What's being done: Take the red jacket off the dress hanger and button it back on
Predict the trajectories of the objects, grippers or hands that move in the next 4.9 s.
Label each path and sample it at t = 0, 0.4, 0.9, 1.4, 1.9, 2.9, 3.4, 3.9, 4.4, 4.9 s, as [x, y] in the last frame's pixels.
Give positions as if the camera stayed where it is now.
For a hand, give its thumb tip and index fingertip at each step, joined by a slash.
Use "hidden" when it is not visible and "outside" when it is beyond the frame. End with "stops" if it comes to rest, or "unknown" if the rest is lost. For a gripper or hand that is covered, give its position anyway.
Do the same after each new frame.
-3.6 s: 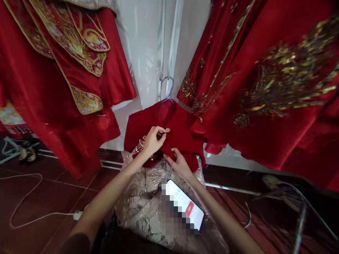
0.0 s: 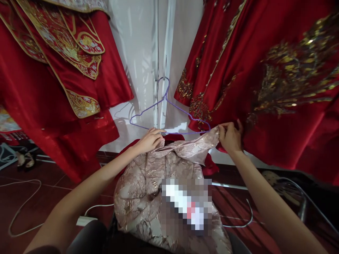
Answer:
red velvet jacket: [169, 139] [169, 139] [169, 139] [169, 139] [169, 139] [130, 135] [148, 134] [158, 127] [162, 125] [164, 125]
pink brocade dress: [160, 183] [161, 184] [161, 182] [161, 182] [161, 181] [161, 179] [158, 194] stops
left hand: [162, 139]/[163, 142] [166, 140]/[167, 143] [140, 124]/[142, 124] [127, 129]/[128, 131] [136, 118]/[137, 120] [137, 106]/[135, 109] [150, 117]/[145, 120] [146, 120]/[143, 121] [149, 122]/[147, 123] [151, 120]/[148, 120]
right hand: [220, 127]/[218, 126] [218, 119]/[217, 119] [198, 109]/[200, 108] [198, 109]/[202, 106] [197, 111]/[200, 109] [194, 113]/[193, 115] [182, 111]/[188, 112] [186, 114]/[190, 113] [188, 123]/[193, 122] [170, 128]/[175, 123]

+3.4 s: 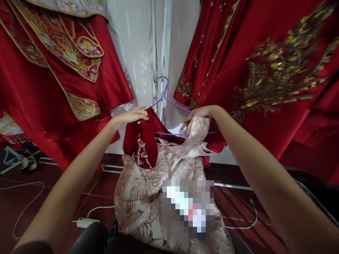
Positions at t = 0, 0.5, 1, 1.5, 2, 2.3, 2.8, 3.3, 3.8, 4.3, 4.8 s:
red velvet jacket: [146, 134] [156, 127] [160, 126] [162, 125] [162, 136] [162, 138] [161, 133] [161, 132] [163, 132] [162, 132] [161, 135]
left hand: [148, 118]/[144, 121] [145, 121]/[142, 122] [148, 122]/[146, 124] [149, 120]/[147, 121] [157, 129]/[159, 130] [159, 134]/[157, 132] [162, 139]/[162, 139] [162, 138]/[162, 142] [165, 146]/[169, 141] [147, 152]/[149, 146] [144, 149]/[145, 144]
right hand: [181, 111]/[186, 112] [185, 114]/[189, 113] [187, 123]/[192, 121] [169, 128]/[173, 123] [165, 137]/[162, 131] [165, 136]/[161, 130] [165, 136]/[162, 128] [165, 136]/[161, 128] [170, 157]/[173, 137] [190, 145]/[192, 137] [150, 149]/[150, 139]

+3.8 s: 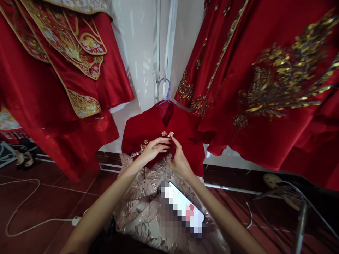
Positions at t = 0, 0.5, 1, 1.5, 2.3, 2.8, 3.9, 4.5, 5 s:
left hand: [165, 147]/[169, 142] [147, 152]/[149, 147] [144, 149]/[145, 145] [143, 148]/[144, 144] [144, 147]/[144, 145] [145, 152]/[143, 146] [136, 161]/[137, 162] [146, 156]/[146, 158] [145, 171]/[151, 170]
right hand: [170, 158]/[174, 138] [191, 147]/[193, 139] [150, 150]/[150, 140] [150, 147]/[150, 134] [148, 146]/[147, 135] [151, 151]/[147, 143] [170, 164]/[170, 159] stops

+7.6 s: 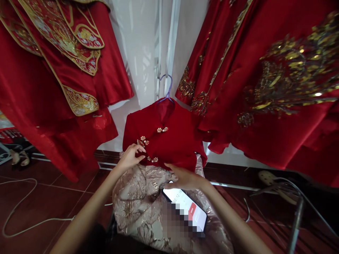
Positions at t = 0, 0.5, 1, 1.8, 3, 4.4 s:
left hand: [144, 157]/[145, 153] [154, 165]/[152, 162] [153, 165]/[154, 160] [152, 164]/[152, 162] [152, 162]/[153, 160] [154, 152]/[157, 160]
right hand: [165, 186]/[162, 163] [162, 170]/[160, 158] [158, 168]/[158, 155] [159, 165]/[159, 157] [162, 162]/[160, 157] [161, 167]/[162, 158]

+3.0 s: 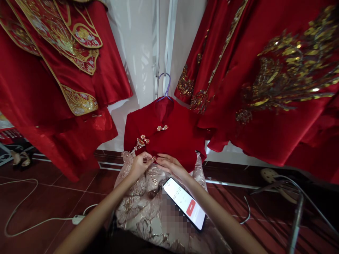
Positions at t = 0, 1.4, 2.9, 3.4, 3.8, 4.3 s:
red velvet jacket: [163, 133] [165, 132] [169, 134] [168, 135] [168, 136] [164, 115]
left hand: [152, 161]/[152, 159] [153, 150]/[157, 159] [166, 130]/[166, 129] [165, 130]/[165, 131] [151, 122]/[153, 109] [127, 116]/[125, 109]
right hand: [162, 161]/[159, 155] [161, 165]/[162, 156] [177, 163]/[179, 157] [174, 165]/[175, 160] [159, 117]/[164, 115] [182, 115]/[188, 116]

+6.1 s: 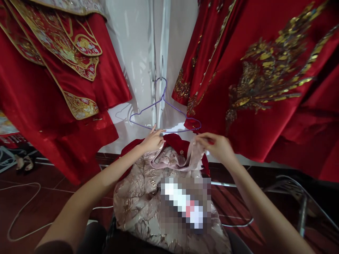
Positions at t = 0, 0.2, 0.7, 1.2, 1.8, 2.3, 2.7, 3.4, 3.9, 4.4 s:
red velvet jacket: [172, 142] [172, 142] [172, 142] [172, 142] [172, 142] [124, 158] [119, 160] [139, 135] [144, 134] [154, 124]
pink brocade dress: [159, 185] [157, 184] [158, 184] [158, 181] stops
left hand: [165, 141]/[164, 144] [163, 144]/[161, 149] [166, 146]/[165, 151] [132, 127]/[134, 130] [133, 116]/[136, 119] [127, 166]/[131, 148] [121, 158]/[124, 154] [147, 106]/[146, 106] [146, 115]/[144, 118] [143, 117]/[139, 118]
right hand: [199, 139]/[197, 138] [215, 131]/[214, 130] [202, 117]/[200, 116] [191, 112]/[192, 114] [192, 112]/[193, 114] [191, 112]/[193, 114] [192, 113]/[194, 114] [186, 117]/[187, 118] [179, 114]/[184, 113] unknown

